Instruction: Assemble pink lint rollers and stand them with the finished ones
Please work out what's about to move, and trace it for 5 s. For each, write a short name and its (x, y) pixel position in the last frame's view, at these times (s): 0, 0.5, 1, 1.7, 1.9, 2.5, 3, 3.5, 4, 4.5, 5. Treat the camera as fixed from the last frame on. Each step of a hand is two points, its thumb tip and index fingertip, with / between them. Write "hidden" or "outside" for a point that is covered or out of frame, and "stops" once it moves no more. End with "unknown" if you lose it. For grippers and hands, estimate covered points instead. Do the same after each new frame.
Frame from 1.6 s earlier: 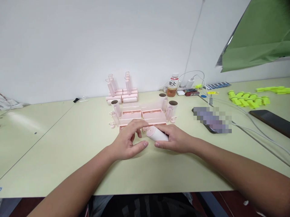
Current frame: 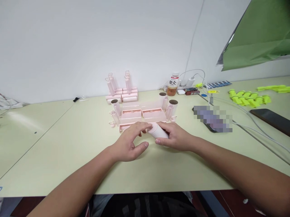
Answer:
white adhesive paper roll: (158, 131) (157, 131) (158, 131) (161, 133) (161, 137) (156, 133) (156, 123) stops
round pink end cap: hidden hidden (128, 131) (136, 136) (139, 135) (141, 129) (140, 127) (140, 124) (142, 121) (143, 119) (144, 119)
left hand: (147, 144)/(155, 126) (146, 143)/(151, 124) (128, 138)/(124, 142) (136, 138)/(135, 138) (141, 138)/(143, 132) (142, 135)/(144, 122) (141, 133)/(140, 121) (140, 131)/(139, 119) (143, 134)/(141, 116) (143, 133)/(143, 116) (141, 134)/(144, 117)
right hand: (154, 142)/(149, 131) (154, 142)/(150, 131) (155, 142)/(153, 134) (156, 136)/(152, 120) (156, 139)/(152, 121) (161, 123)/(165, 122) (164, 116)/(161, 121) (163, 117)/(161, 123) (161, 121)/(156, 125) (161, 119)/(158, 124) (161, 118)/(158, 122)

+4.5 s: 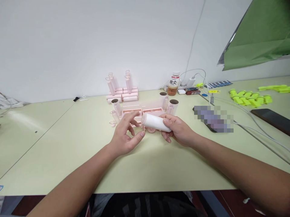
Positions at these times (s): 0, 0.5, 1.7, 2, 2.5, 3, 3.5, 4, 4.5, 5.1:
white adhesive paper roll: (156, 122) (157, 122) (157, 120) (157, 121) (158, 124) (153, 136) (152, 140) (153, 144) (152, 137) (157, 138)
round pink end cap: (144, 119) (144, 118) (145, 115) (144, 117) (145, 123) (139, 140) (140, 148) (144, 153) (147, 152) hidden
pink roller housing: hidden hidden (135, 129) (132, 140) (126, 129) (132, 131) (139, 133) (142, 137) (143, 137) (147, 132)
left hand: (143, 133)/(144, 116) (142, 134)/(144, 116) (135, 133)/(132, 127) (133, 137)/(128, 140) (133, 119)/(130, 125) (140, 123)/(139, 120) (145, 127)/(142, 130) (150, 128)/(148, 132) (148, 124)/(148, 126) (151, 133)/(150, 124)
right hand: (162, 119)/(159, 123) (162, 118)/(158, 122) (162, 117)/(158, 120) (161, 118)/(160, 122) (164, 120)/(162, 122) (158, 135)/(155, 129) (155, 141)/(155, 132) (156, 145)/(152, 136) (154, 132)/(152, 126) (162, 121)/(146, 126)

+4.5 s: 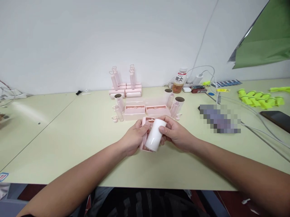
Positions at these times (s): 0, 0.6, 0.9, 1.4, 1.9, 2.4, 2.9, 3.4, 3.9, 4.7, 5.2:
white adhesive paper roll: (155, 134) (161, 136) (162, 143) (165, 150) (166, 153) (166, 153) (165, 154) (165, 156) hidden hidden (168, 134)
round pink end cap: hidden (167, 123) (165, 125) (164, 137) hidden hidden hidden (163, 143) (161, 144) hidden hidden
pink roller housing: (146, 133) (150, 129) (155, 134) (154, 145) (156, 149) (156, 148) (155, 147) (153, 148) (151, 146) (155, 142) (158, 130)
left hand: (152, 121)/(151, 123) (155, 130)/(154, 121) (160, 141)/(160, 122) (158, 150)/(170, 130) (159, 152)/(172, 138) (160, 153)/(172, 139) (159, 151)/(171, 138) (165, 157)/(176, 140) (168, 169)/(170, 142) (161, 159)/(163, 132) (118, 106)/(112, 104)
right hand: (158, 129)/(155, 123) (167, 118)/(149, 123) (167, 126)/(152, 132) (159, 138)/(157, 150) (161, 146)/(156, 151) (160, 146)/(155, 151) (159, 144)/(155, 151) (159, 149)/(151, 153) (158, 150)/(148, 153) (162, 150)/(153, 148) (187, 116)/(151, 127)

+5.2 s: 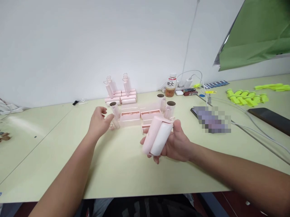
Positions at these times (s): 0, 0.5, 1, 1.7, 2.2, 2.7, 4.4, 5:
white adhesive paper roll: (161, 139) (168, 132) (167, 129) (164, 130) (160, 130) (158, 131) (186, 143) (206, 157)
pink roller housing: (152, 135) (158, 132) (158, 131) (156, 133) (152, 134) (152, 135) (171, 142) (187, 152)
translucent pink handle: (115, 122) (115, 116) (143, 139) (145, 137) (143, 137) (142, 138) (153, 139) (167, 140)
pink heart-shaped loop cap: (111, 127) (111, 127) (111, 127) (111, 127) (111, 127) (111, 127) hidden (142, 132)
left hand: (113, 114)/(108, 112) (120, 118)/(116, 118) (145, 146)/(146, 141) (144, 143)/(150, 135) (145, 142)/(149, 137) (145, 143)/(149, 140) (115, 122)/(111, 123) (145, 130)/(145, 133)
right hand: (177, 119)/(145, 133) (161, 139)/(151, 134) (160, 135)/(153, 132) (156, 138)/(153, 129) (153, 140)/(150, 127) (152, 141)/(150, 128) (157, 147)/(147, 136) (159, 148)/(152, 138)

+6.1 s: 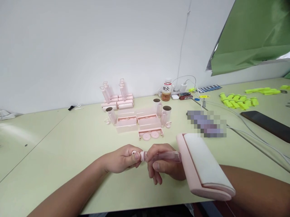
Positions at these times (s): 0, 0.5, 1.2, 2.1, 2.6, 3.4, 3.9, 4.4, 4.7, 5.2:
white adhesive paper roll: (206, 162) (208, 166) (190, 166) (187, 163) (183, 170) (130, 159) (131, 141) (133, 139) (134, 138) (125, 123)
pink roller housing: (189, 166) (190, 167) (175, 167) (173, 163) (169, 167) (139, 166) (137, 148) (138, 145) (138, 145) (129, 128)
translucent pink handle: (164, 156) (165, 157) (155, 161) (154, 156) (151, 157) (156, 181) (152, 168) (152, 166) (151, 166) (137, 138)
pink heart-shaped loop cap: (139, 156) (140, 156) (137, 160) (135, 153) (134, 153) (173, 197) (166, 185) (165, 185) (164, 188) (152, 153)
translucent roller cover: (127, 127) (127, 127) (127, 127) (127, 127) (127, 127) (127, 129) (124, 126) (127, 130) (131, 136) (123, 122)
left hand: (142, 154)/(135, 166) (145, 155)/(138, 166) (142, 165)/(141, 165) (146, 166)/(138, 155) (145, 163)/(138, 158) (124, 135)/(123, 123) (117, 129)/(122, 122) (122, 137)/(129, 127) (127, 149)/(136, 131) (127, 134)/(123, 122)
right hand: (153, 167)/(148, 162) (150, 164)/(148, 161) (147, 167)/(141, 164) (146, 160)/(136, 155) (143, 169)/(135, 153) (147, 180)/(145, 177) (141, 158)/(140, 159) (141, 155)/(139, 156) (141, 154)/(139, 156) (156, 138)/(141, 131)

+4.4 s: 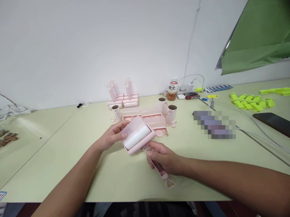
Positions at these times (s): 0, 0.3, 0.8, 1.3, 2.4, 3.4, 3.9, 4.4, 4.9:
white adhesive paper roll: (138, 137) (138, 136) (131, 121) (137, 98) (147, 97) stops
pink roller housing: (142, 143) (143, 143) (134, 126) (138, 92) (147, 94) stops
translucent pink handle: (156, 163) (155, 163) (142, 135) (138, 80) (147, 86) stops
pink heart-shaped loop cap: (169, 181) (167, 184) (157, 149) (144, 60) (146, 77) stops
translucent roller cover: (133, 128) (137, 133) (129, 120) (138, 99) (147, 97) stops
white adhesive paper roll: (171, 115) (171, 115) (171, 115) (171, 115) (171, 115) (174, 111) (132, 129) (139, 131) (142, 135)
round pink end cap: (159, 133) (159, 133) (159, 133) (159, 133) (159, 133) (159, 133) (158, 140) (157, 147) (157, 152)
left hand: (128, 134)/(134, 125) (132, 146)/(141, 129) (132, 131)/(129, 120) (125, 118)/(130, 120) (145, 146)/(146, 148) (139, 134)/(139, 135) (132, 117)/(130, 116) (146, 134)/(144, 125) (148, 140)/(148, 132)
right hand: (146, 152)/(143, 154) (146, 152)/(144, 153) (161, 136)/(146, 129) (145, 68)/(146, 67) (148, 83)/(147, 76) (177, 109)/(174, 109) (152, 146)/(146, 147) (160, 147)/(158, 145) (157, 153)/(154, 152)

